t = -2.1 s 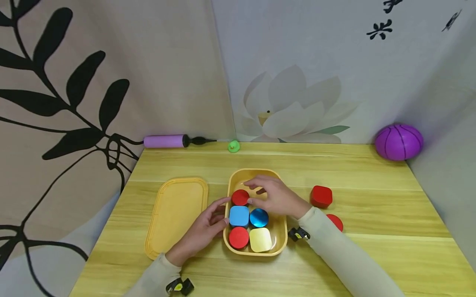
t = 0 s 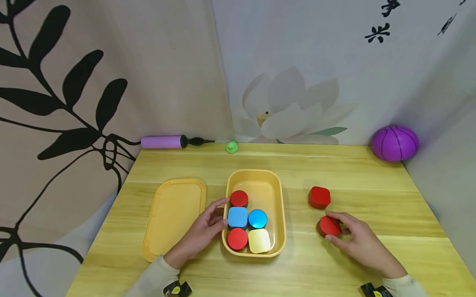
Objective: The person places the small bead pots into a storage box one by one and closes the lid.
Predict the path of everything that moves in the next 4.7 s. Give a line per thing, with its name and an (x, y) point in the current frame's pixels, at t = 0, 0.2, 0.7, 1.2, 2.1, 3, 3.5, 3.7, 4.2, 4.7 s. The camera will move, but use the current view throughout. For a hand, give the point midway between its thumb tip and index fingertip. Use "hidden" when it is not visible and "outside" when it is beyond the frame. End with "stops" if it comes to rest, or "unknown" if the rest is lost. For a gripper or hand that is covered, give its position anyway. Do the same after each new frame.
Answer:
round red bead pot: (329, 227) (329, 227) (323, 221) (304, 207) (261, 195) (257, 200) stops
right hand: (320, 225) (320, 225) (316, 219) (297, 206) (252, 194) (248, 197) (269, 184) (283, 178) (309, 182) (315, 195)

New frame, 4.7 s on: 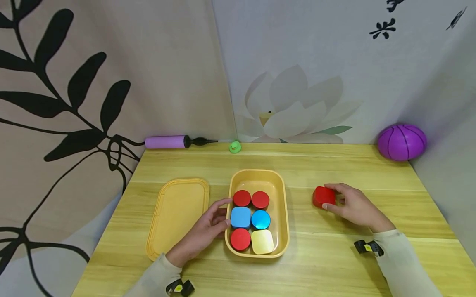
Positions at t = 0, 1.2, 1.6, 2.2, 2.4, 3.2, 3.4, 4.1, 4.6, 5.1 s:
square red bead pot: (324, 197) (301, 180) (277, 176) (256, 180) (255, 181) (252, 183) stops
left hand: (227, 209) (227, 209) (227, 210) (227, 209) (227, 209) (227, 209) (227, 209) (214, 213) (186, 220) (159, 215)
right hand: (319, 195) (296, 178) (271, 176) (250, 181) (248, 182) (249, 184) (249, 184) (236, 206) (200, 222) (187, 216)

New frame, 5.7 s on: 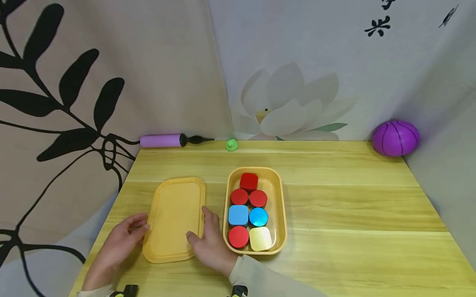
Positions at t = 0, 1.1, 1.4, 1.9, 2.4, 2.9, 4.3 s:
yellow storage box lid: (175, 219) (168, 217) (179, 214) (208, 208) (240, 167) (250, 186) (253, 211)
left hand: (144, 218) (132, 222) (143, 220) (169, 211) (202, 191) (211, 173) (225, 185)
right hand: (191, 217) (191, 217) (204, 215) (235, 189) (272, 162) (285, 192) (277, 217)

